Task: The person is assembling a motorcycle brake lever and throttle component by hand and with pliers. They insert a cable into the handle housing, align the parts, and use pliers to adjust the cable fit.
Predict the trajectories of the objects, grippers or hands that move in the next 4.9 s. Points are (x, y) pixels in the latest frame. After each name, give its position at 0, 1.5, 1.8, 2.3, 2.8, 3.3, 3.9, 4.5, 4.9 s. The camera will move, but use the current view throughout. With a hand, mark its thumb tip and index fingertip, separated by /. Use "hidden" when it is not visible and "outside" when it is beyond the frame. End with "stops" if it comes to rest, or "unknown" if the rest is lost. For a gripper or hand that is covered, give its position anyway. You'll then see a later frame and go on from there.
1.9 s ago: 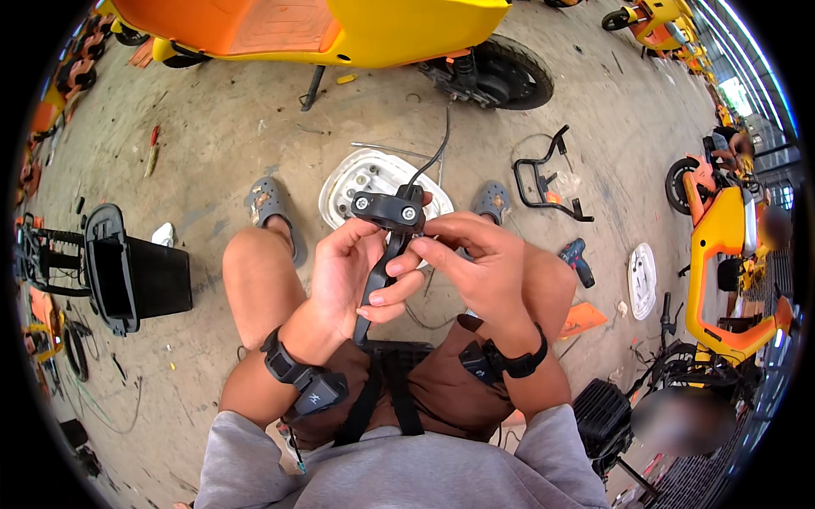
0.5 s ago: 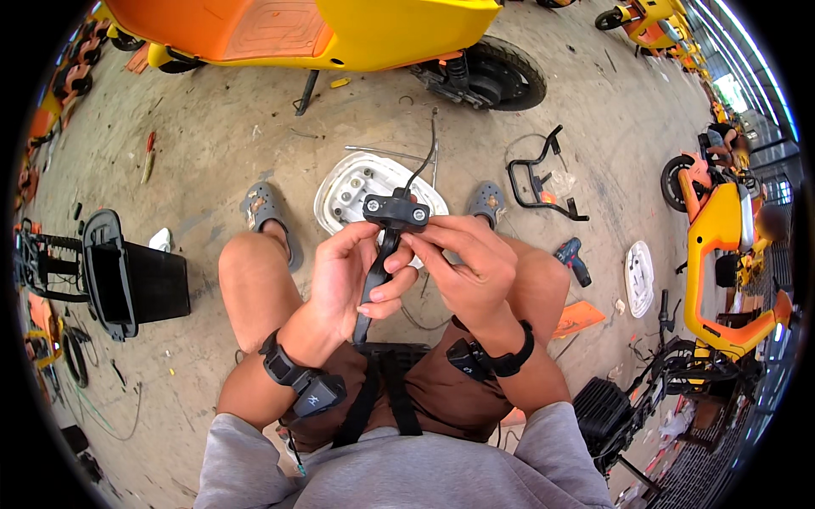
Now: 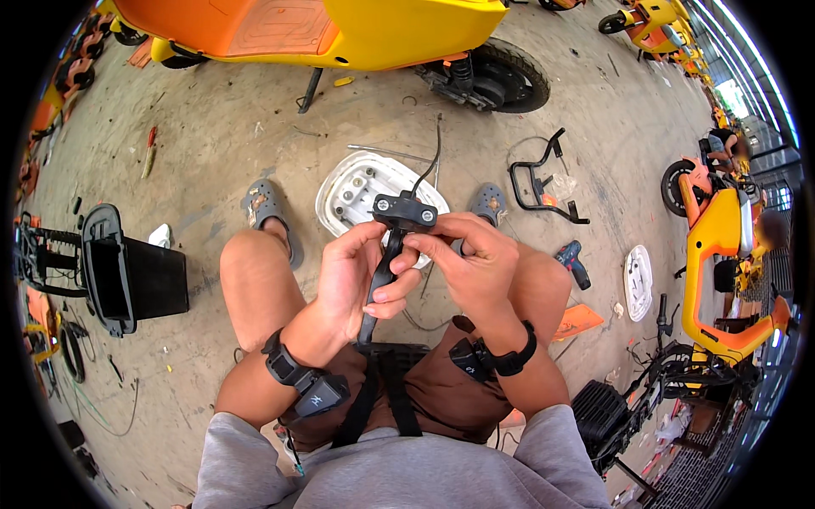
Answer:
left hand: (379, 218)/(407, 242) (378, 220)/(421, 207) (378, 219)/(419, 207) (374, 214)/(390, 248) (374, 213)/(389, 247) (378, 215)/(402, 237) (372, 212)/(403, 222) (375, 214)/(392, 246) (378, 213)/(395, 245)
right hand: (418, 238)/(426, 228) (416, 234)/(427, 224) (417, 236)/(430, 225) (418, 237)/(422, 227) (417, 236)/(424, 227) (415, 237)/(418, 222) (427, 231)/(422, 207) (420, 236)/(415, 221) (420, 236)/(420, 224)

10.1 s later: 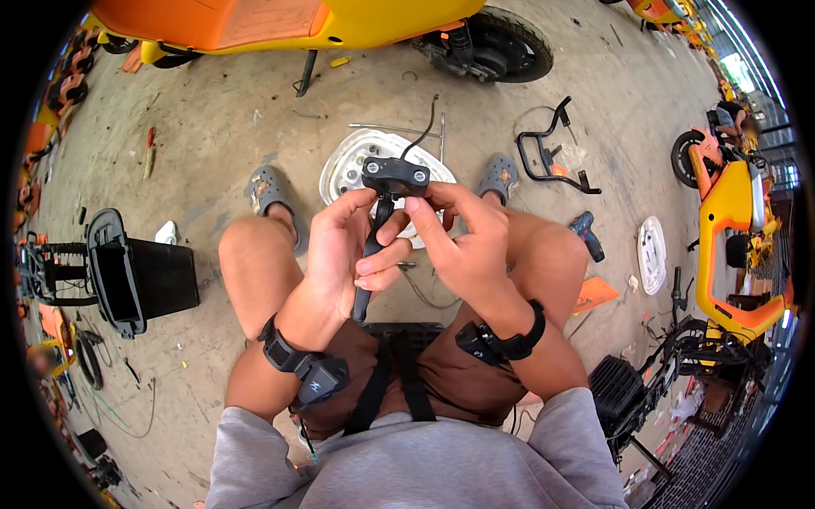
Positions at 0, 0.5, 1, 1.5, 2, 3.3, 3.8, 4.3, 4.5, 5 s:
black brake lever assembly: (387, 200) (392, 203) (393, 203) (393, 201) (394, 200) (397, 202) (396, 203) (422, 195) (443, 196) (434, 219)
left hand: (368, 186)/(390, 213) (373, 190)/(387, 225) (373, 188)/(389, 222) (374, 190)/(398, 209) (375, 190)/(398, 204) (378, 192)/(398, 214) (379, 194)/(398, 194) (395, 218)/(405, 171) (368, 201)/(374, 179) (401, 235)/(409, 220)
right hand: (413, 208)/(422, 193) (415, 209)/(422, 195) (414, 208)/(422, 197) (413, 211)/(422, 204) (416, 208)/(425, 198) (423, 209)/(429, 202) (420, 210)/(413, 212) (460, 204)/(458, 175) (482, 206)/(477, 176) (475, 220)/(468, 186)

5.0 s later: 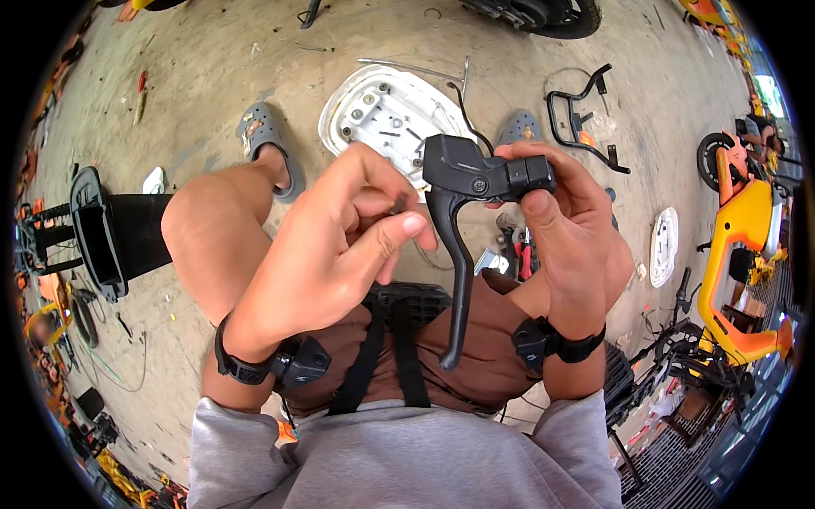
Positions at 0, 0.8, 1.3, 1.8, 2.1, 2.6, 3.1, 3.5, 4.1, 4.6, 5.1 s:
black brake lever assembly: (458, 188) (456, 211) (449, 213) (379, 247) (377, 244) (376, 241) (394, 230) (388, 235) (338, 221) (374, 220) (391, 229)
small dark screwdriver bit: (396, 207) (443, 214) (433, 218) hidden hidden hidden (350, 230) (338, 240) hidden hidden hidden
left hand: (410, 207)/(423, 185) (420, 222)/(434, 204) (410, 223)/(416, 215) (346, 251)/(346, 246) (351, 245)/(347, 246) (354, 245)/(347, 242) (369, 240)/(368, 207) (358, 247)/(370, 175) (345, 223)/(352, 173) (364, 226)/(366, 178) (403, 249)/(383, 181)
right hand: (516, 200)/(510, 149) (476, 213)/(478, 158) (456, 211)/(457, 168) (384, 250)/(384, 210) (387, 248)/(387, 210) (386, 245)/(385, 208) (407, 226)/(408, 191) (390, 237)/(398, 193) (369, 229)/(375, 196) (394, 231)/(393, 193) (394, 231)/(399, 191)

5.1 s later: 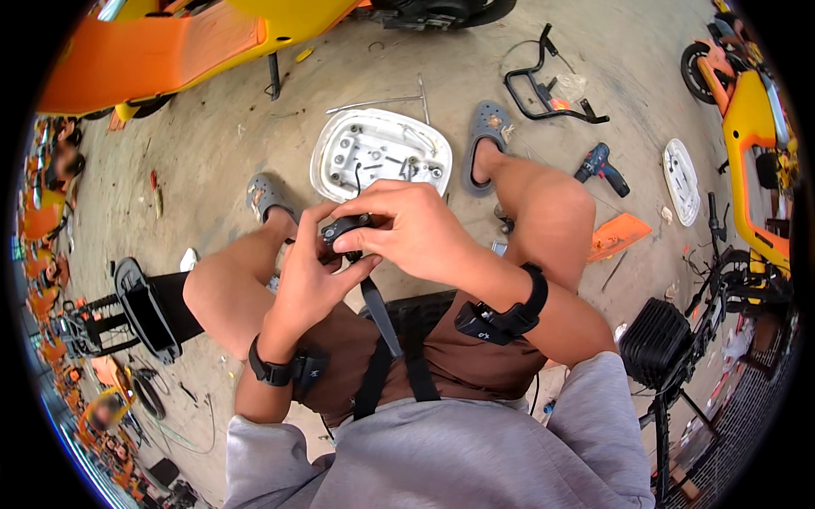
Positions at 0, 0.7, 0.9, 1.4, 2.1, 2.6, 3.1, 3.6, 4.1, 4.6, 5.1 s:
black brake lever assembly: (352, 244) (349, 252) (333, 238) (322, 238) (328, 234) (329, 235) (327, 239) (321, 249) (317, 238) (304, 241) (327, 230)
left hand: (371, 258)/(339, 209) (346, 239)/(337, 221) (318, 229)/(323, 223) (285, 226)/(304, 216) (289, 212)/(310, 210) (281, 209)/(306, 208) (304, 217)/(311, 223) (292, 228)/(301, 230) (281, 216)/(290, 208) (265, 229)/(271, 214) (300, 222)/(297, 206)
right hand: (346, 244)/(344, 213) (338, 223)/(345, 205) (344, 211)/(334, 181) (336, 260)/(328, 222) (339, 252)/(333, 218) (336, 256)/(334, 220) (352, 222)/(344, 193) (607, 238)/(597, 234) (521, 263)/(522, 261) (503, 229)/(516, 222) (499, 228)/(513, 219)

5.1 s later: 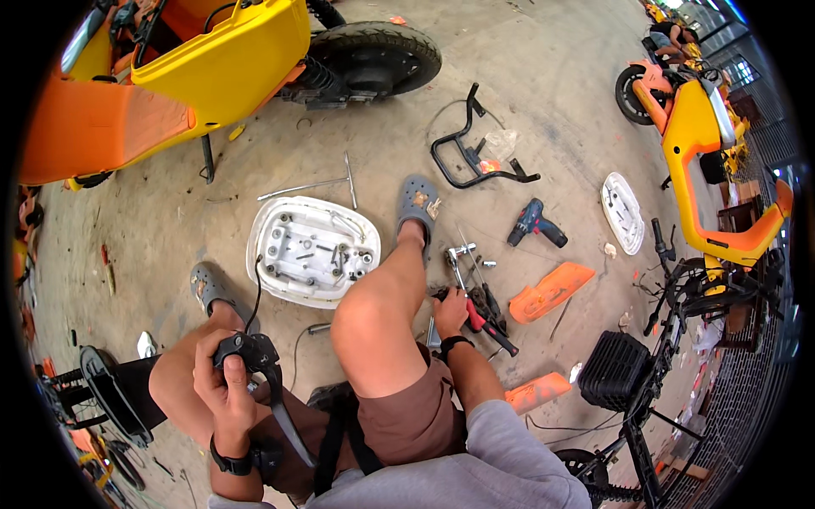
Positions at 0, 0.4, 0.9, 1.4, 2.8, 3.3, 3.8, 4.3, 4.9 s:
black brake lever assembly: (259, 358) (259, 361) (245, 370) (224, 360) (249, 368) (247, 361) (242, 360) (247, 365) (262, 375)
adjustable wrench: (442, 295) (446, 293) (499, 318) (191, 406) (225, 401) (232, 398) (218, 410) (221, 417) (240, 425)
left hand: (233, 356)/(230, 335) (234, 355)/(234, 336) (229, 368)/(232, 344) (212, 352)/(213, 332) (254, 363)/(238, 346) (247, 356)/(234, 340) (237, 349)/(228, 335) (244, 356)/(233, 340) (266, 369)/(252, 353)
right hand: (436, 300)/(449, 289) (443, 293)/(456, 284) (516, 285)/(531, 230) (297, 346)/(286, 335) (302, 357)/(287, 333) (302, 359)/(283, 326) (311, 371)/(261, 326) (321, 376)/(274, 333) (319, 376)/(319, 355)

